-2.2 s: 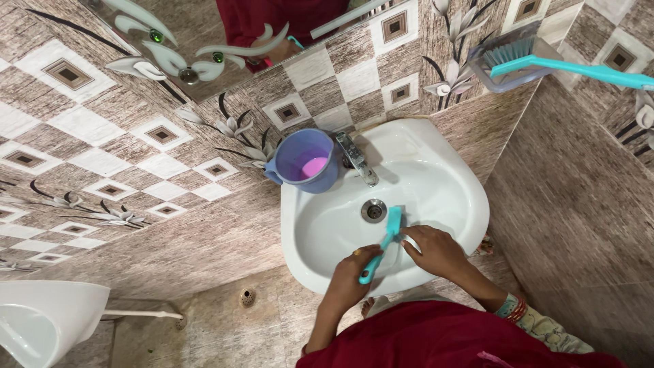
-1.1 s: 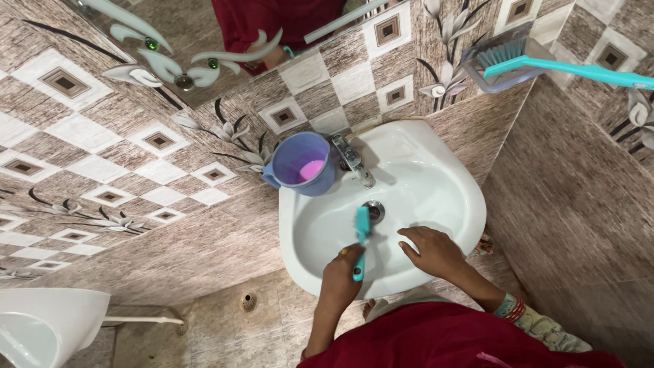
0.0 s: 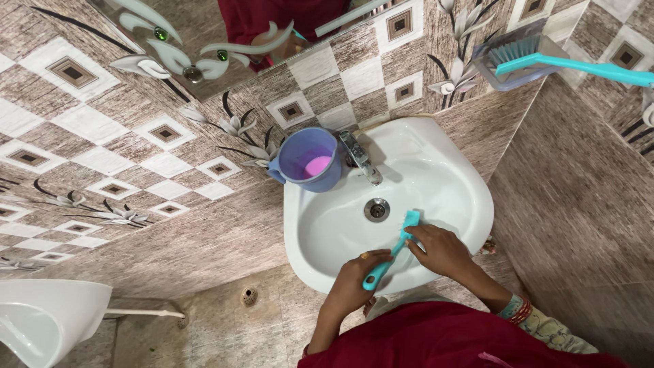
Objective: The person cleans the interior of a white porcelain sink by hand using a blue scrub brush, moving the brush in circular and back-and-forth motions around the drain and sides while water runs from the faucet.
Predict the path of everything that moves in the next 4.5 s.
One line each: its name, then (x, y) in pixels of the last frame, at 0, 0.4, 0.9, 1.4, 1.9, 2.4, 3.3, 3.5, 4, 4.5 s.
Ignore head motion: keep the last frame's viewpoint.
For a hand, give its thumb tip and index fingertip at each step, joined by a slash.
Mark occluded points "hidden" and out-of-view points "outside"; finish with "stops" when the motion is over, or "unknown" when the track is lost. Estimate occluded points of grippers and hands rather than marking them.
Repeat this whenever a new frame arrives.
small turquoise scrub brush: (395, 248) (381, 241) (383, 244) (388, 248) (394, 247) (374, 238) (368, 236) (379, 251) (368, 252) (349, 248)
left hand: (375, 279)/(389, 256) (363, 272)/(377, 247) (367, 276)/(379, 252) (369, 276)/(382, 254) (373, 279)/(383, 256) (371, 269)/(371, 242) (360, 253)/(348, 228) (363, 259)/(354, 237) (362, 262)/(352, 234) (361, 264)/(350, 229)
right hand: (408, 244)/(408, 232) (408, 243)/(407, 232) (408, 243)/(407, 231) (407, 244)/(407, 233) (408, 245)/(407, 234) (391, 258)/(390, 225) (383, 267)/(367, 243) (400, 278)/(384, 258) (390, 279)/(370, 255) (367, 276)/(353, 254)

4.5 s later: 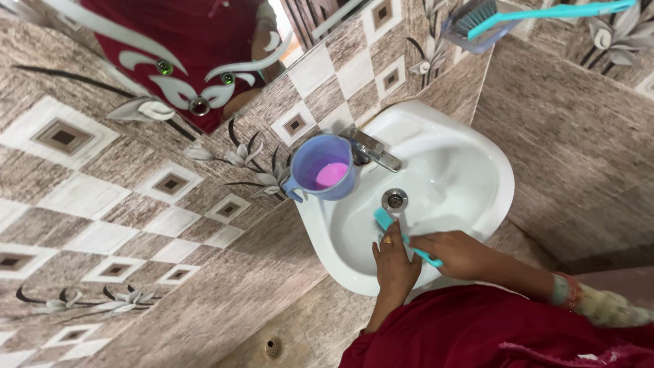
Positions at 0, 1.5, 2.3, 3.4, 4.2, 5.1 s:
small turquoise scrub brush: (406, 239) (436, 199) (422, 204) (441, 221) (437, 214) (434, 219)
left hand: (418, 252)/(394, 222) (417, 235)/(405, 223) (423, 242)/(407, 231) stops
right hand: (437, 260)/(412, 243) (461, 225)/(437, 209) (450, 226)/(424, 212) (482, 230)/(450, 226) (467, 228)/(440, 219) (467, 231)/(432, 224)

